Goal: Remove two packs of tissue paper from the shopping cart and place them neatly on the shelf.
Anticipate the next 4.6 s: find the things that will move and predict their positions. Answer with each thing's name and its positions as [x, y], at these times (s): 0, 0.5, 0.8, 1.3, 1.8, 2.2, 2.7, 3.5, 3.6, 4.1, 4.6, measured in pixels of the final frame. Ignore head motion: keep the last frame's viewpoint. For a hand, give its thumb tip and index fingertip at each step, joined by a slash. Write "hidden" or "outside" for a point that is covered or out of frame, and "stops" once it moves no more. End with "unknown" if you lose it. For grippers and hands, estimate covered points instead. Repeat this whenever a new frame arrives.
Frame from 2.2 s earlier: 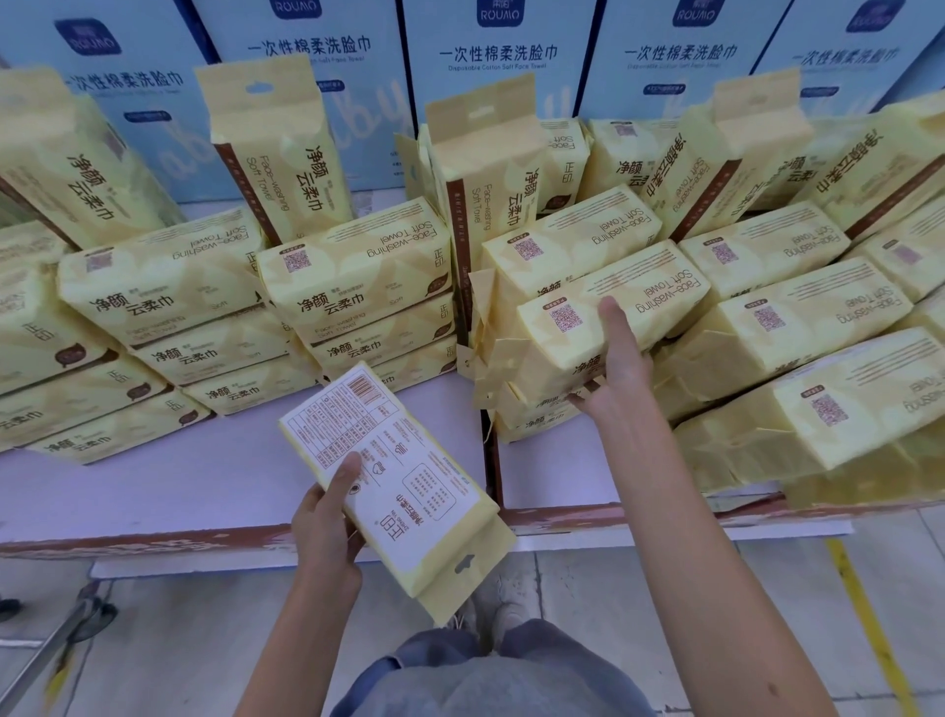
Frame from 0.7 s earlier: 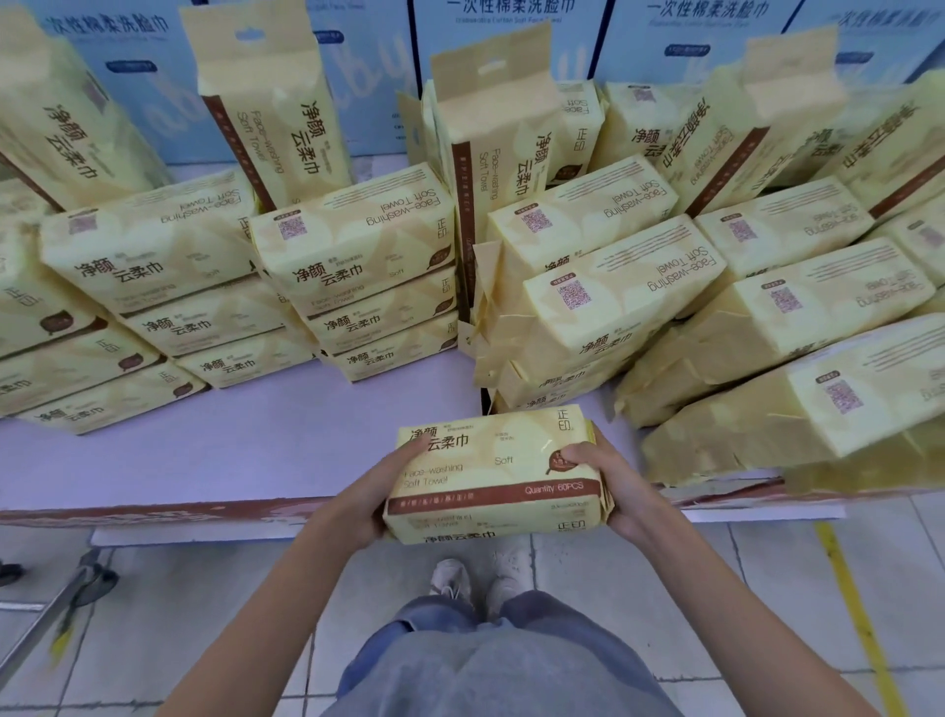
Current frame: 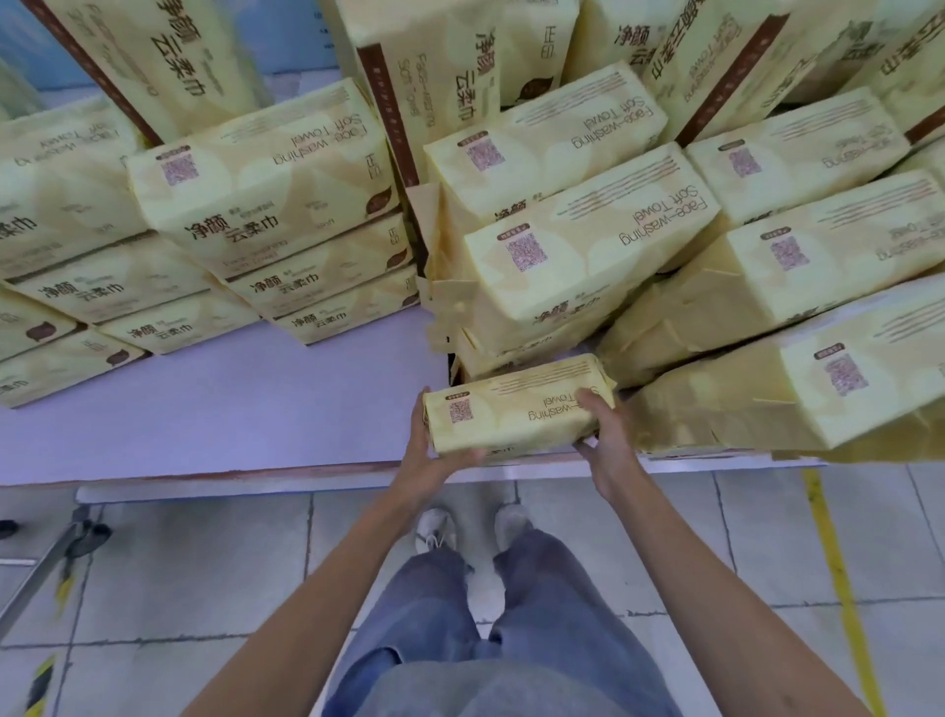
yellow tissue pack: [520, 409] [537, 389] [541, 387] [529, 392] stops
left hand: [482, 443]/[433, 389] [499, 418]/[449, 390] [501, 415]/[423, 419] [457, 485]/[448, 478] outside outside outside outside outside outside outside
right hand: [574, 395]/[578, 385] [576, 384]/[591, 375] [581, 382]/[587, 376] [552, 461]/[544, 465] [375, 609]/[368, 582] outside outside outside outside outside outside

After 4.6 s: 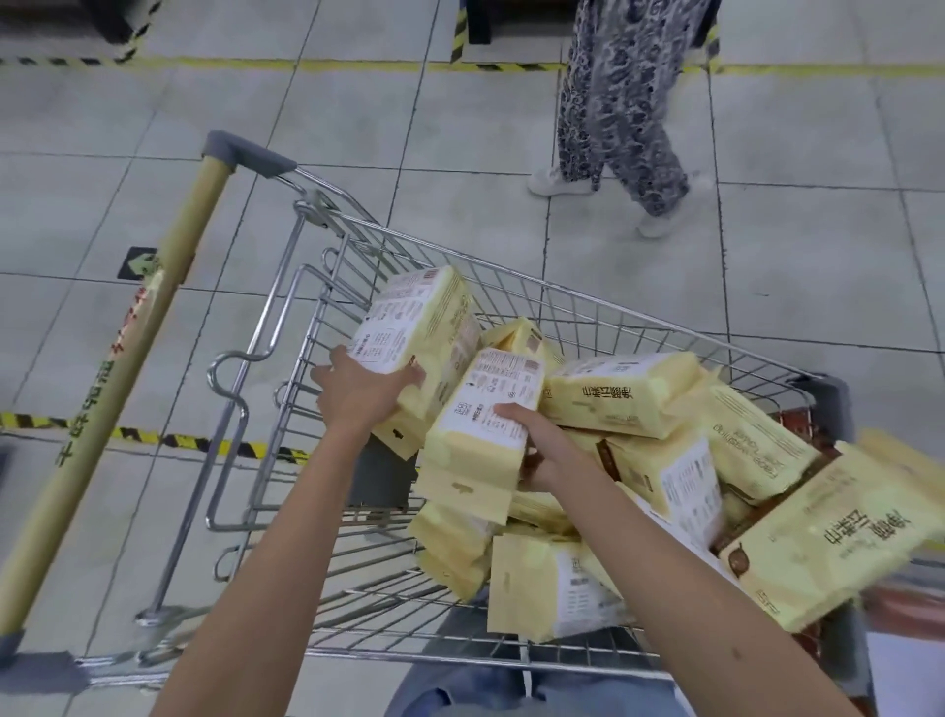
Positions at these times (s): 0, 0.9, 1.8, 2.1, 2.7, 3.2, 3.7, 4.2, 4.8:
yellow tissue pack: [409, 328] [479, 467] outside outside outside hidden hidden hidden hidden
yellow tissue pack: [481, 429] [621, 558] outside outside outside outside hidden hidden hidden
left hand: [423, 375]/[344, 353] [440, 537]/[455, 516] outside outside outside unknown
right hand: [486, 417]/[492, 425] [623, 571]/[613, 527] outside outside outside unknown

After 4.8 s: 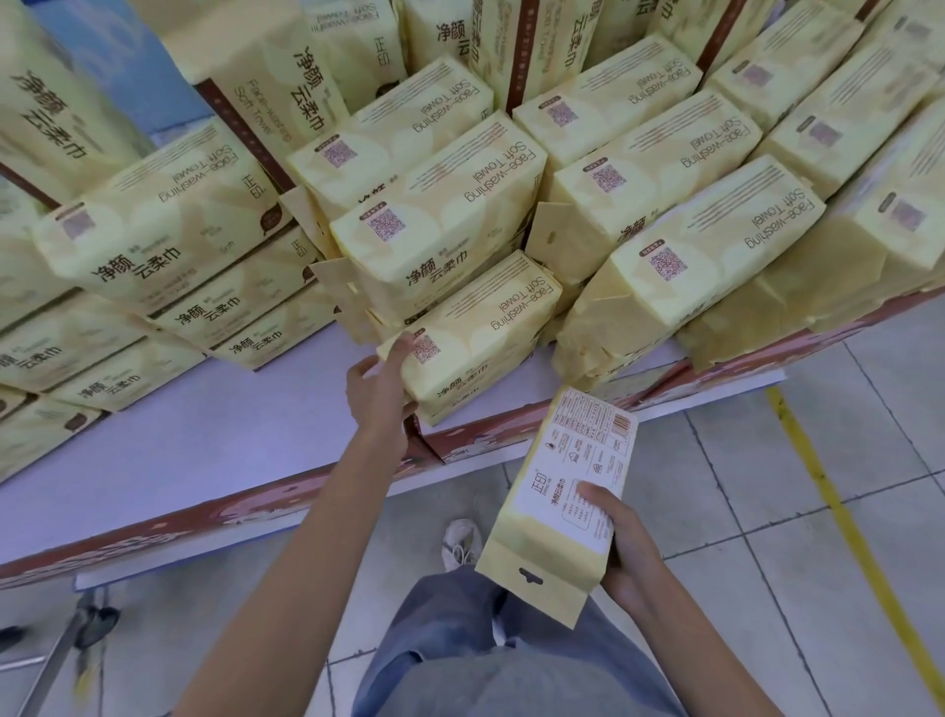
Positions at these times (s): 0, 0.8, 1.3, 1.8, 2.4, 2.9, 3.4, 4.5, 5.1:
yellow tissue pack: [472, 328] [472, 325] [451, 410] stops
yellow tissue pack: [564, 497] [557, 501] [518, 482] [464, 490] [430, 379] [406, 355] [440, 329] [476, 287] [484, 286]
left hand: [410, 336]/[383, 354] [463, 385]/[384, 345] [450, 502]/[446, 506] [390, 564]/[386, 488] [210, 434]/[250, 324] [303, 383]/[250, 332] [417, 405]/[294, 313] [477, 361]/[364, 308] [482, 359]/[382, 303]
right hand: [571, 494]/[555, 477] [566, 498]/[551, 482] [515, 498]/[501, 468] [540, 452]/[496, 448] [532, 345]/[502, 295] [524, 264]/[470, 281] [516, 266]/[518, 250] [520, 235]/[533, 258] [518, 266]/[538, 270]

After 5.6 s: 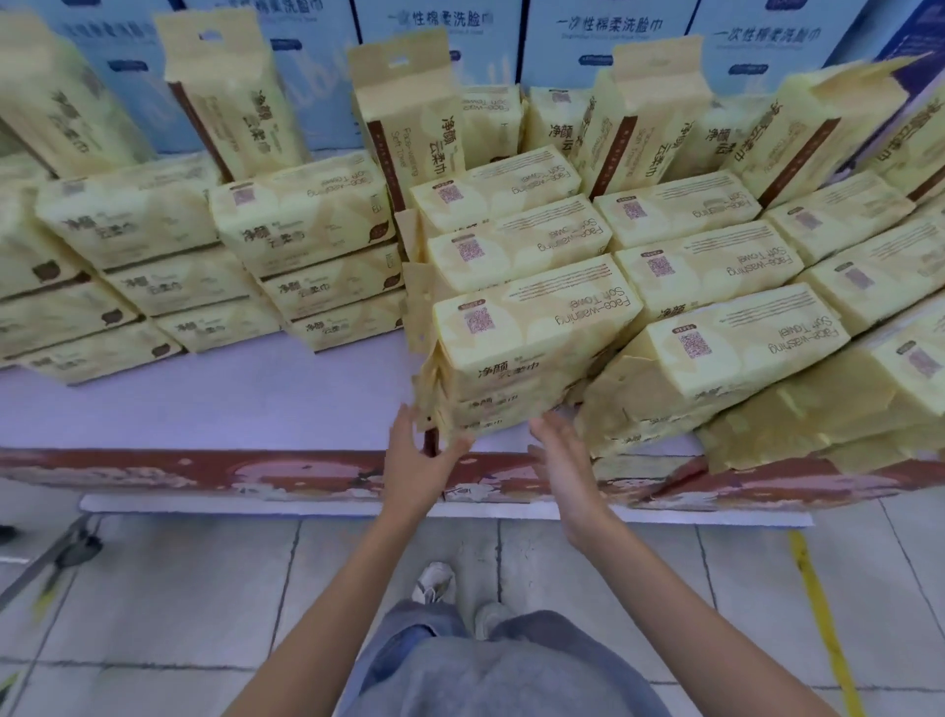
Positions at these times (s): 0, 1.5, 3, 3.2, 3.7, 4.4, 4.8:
left hand: [475, 440]/[420, 403] outside outside outside outside outside outside
right hand: [527, 423]/[535, 409] outside outside outside outside outside outside

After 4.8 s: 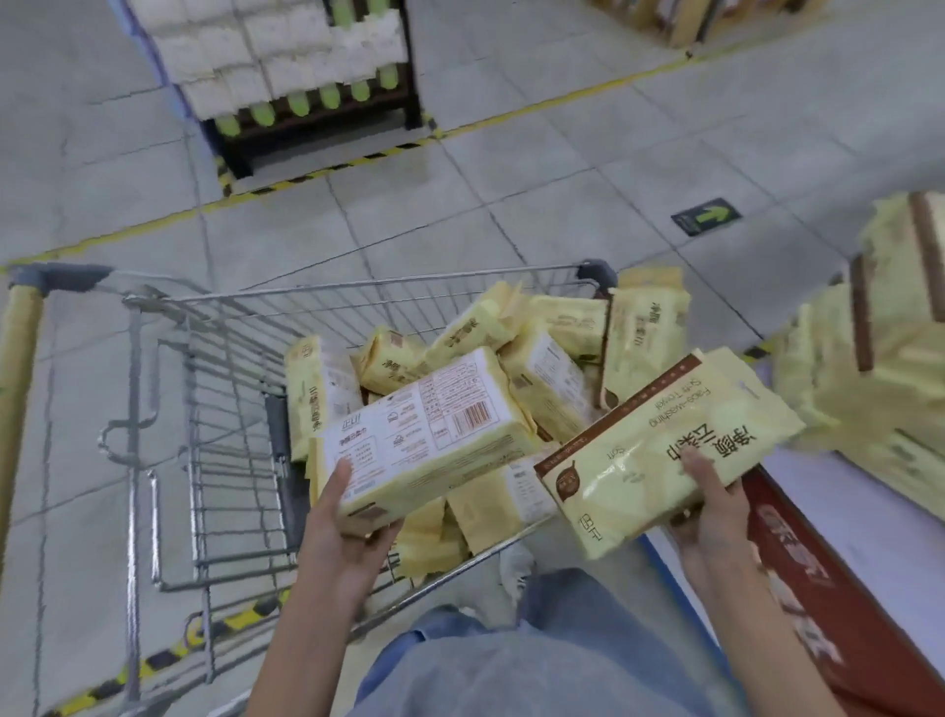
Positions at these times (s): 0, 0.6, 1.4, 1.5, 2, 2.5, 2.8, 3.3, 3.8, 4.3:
yellow tissue pack: [422, 438] [662, 614] outside outside outside outside outside outside outside outside
yellow tissue pack: [667, 449] outside outside hidden hidden outside outside outside outside outside
left hand: [360, 459]/[370, 460] [603, 568]/[602, 565] outside outside outside outside outside outside outside outside
right hand: [678, 459]/[695, 444] outside unknown

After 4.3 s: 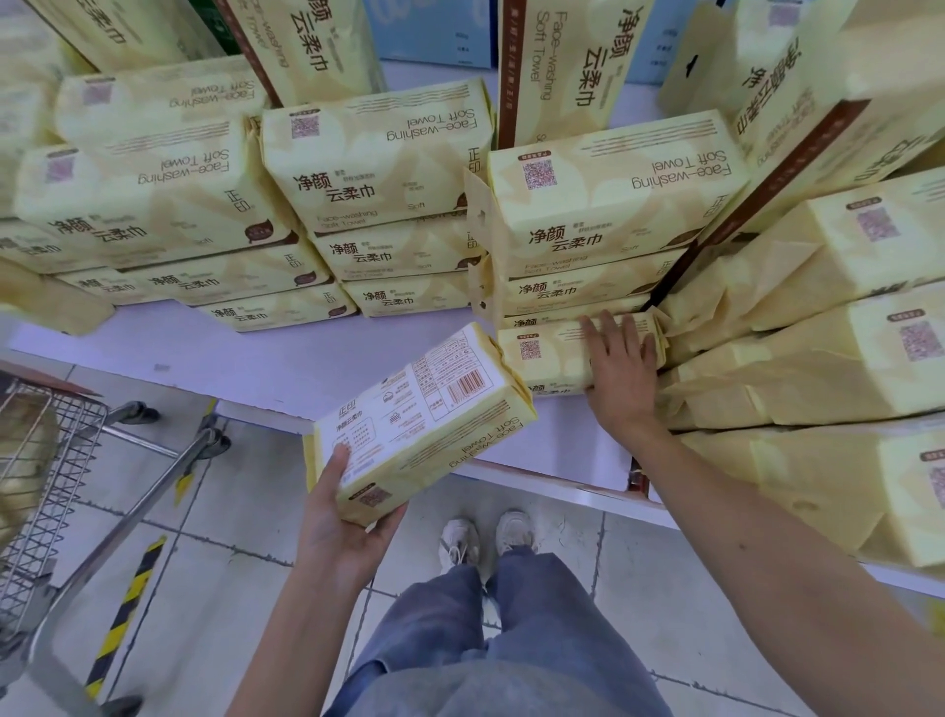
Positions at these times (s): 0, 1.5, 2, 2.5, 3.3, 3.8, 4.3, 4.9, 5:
yellow tissue pack: [419, 423] [505, 480] [491, 473] [571, 340] [592, 322] [594, 331] [594, 331] hidden hidden
yellow tissue pack: [576, 355] [573, 399] [573, 399] [573, 399] [573, 399] [573, 399] [573, 399] hidden hidden
left hand: [354, 443]/[363, 447] [421, 463]/[426, 392] [441, 447]/[437, 439] [522, 391]/[492, 313] [546, 324]/[526, 314] [480, 429]/[453, 404] [373, 689]/[350, 665] outside outside
right hand: [601, 383]/[591, 316] [617, 409]/[557, 432] [565, 459]/[569, 428] [635, 321]/[634, 320] [643, 305]/[634, 329] [559, 424]/[559, 402] [432, 580]/[419, 523] outside/[123, 683] outside/[82, 682]

